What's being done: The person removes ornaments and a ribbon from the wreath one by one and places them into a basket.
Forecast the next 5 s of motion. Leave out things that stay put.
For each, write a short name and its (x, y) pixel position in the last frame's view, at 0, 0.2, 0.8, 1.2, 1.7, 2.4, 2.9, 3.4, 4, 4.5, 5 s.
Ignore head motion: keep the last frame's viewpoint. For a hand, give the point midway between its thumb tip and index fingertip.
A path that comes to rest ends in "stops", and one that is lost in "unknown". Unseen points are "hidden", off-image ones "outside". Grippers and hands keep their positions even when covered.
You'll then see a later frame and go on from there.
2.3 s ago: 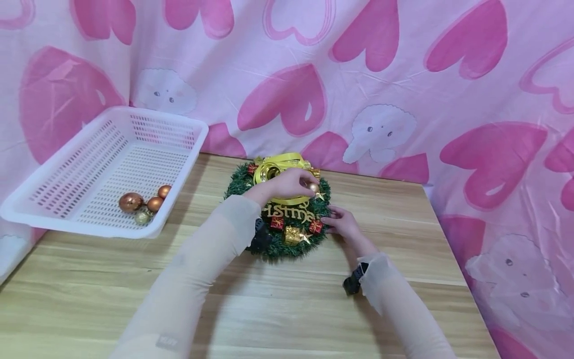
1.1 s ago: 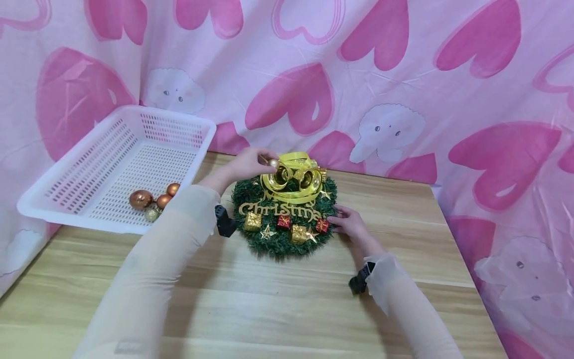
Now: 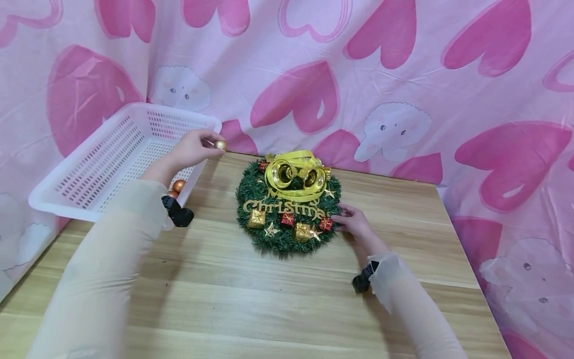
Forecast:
small gold ball ornament: (220, 145) (208, 144) (181, 149) (172, 156) (168, 163) (190, 172) stops
left hand: (222, 147) (210, 146) (184, 150) (174, 158) (171, 164) (172, 156) (181, 149) (216, 136) (247, 151) (244, 162) (241, 168)
right hand: (336, 212) (336, 212) (336, 211) (336, 211) (337, 211) (337, 211) (337, 211) (351, 192) (354, 176) (358, 180) (359, 185)

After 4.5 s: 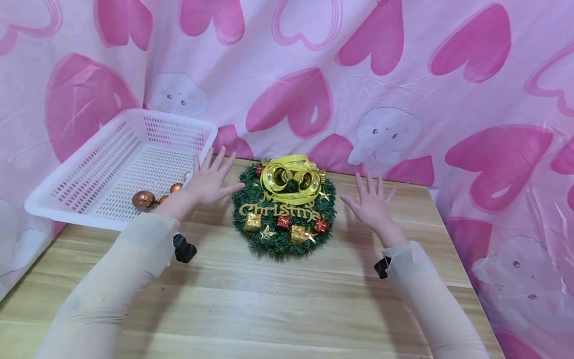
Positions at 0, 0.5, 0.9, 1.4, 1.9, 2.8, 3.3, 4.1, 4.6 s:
left hand: (240, 166) (237, 171) (237, 174) (235, 176) (235, 176) (241, 175) (265, 175) (267, 168) (267, 170)

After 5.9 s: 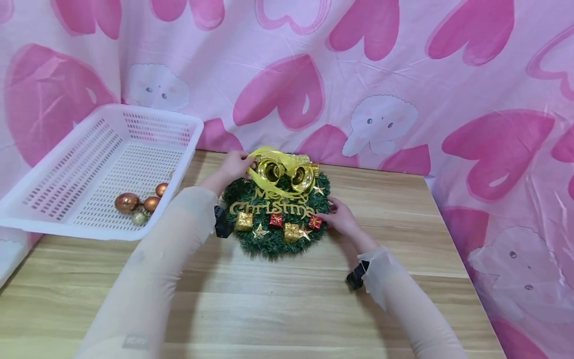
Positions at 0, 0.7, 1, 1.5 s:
yellow ribbon: (279, 173) (289, 166) (294, 162) (300, 156)
left hand: (255, 159) (275, 145) (283, 141) (292, 130)

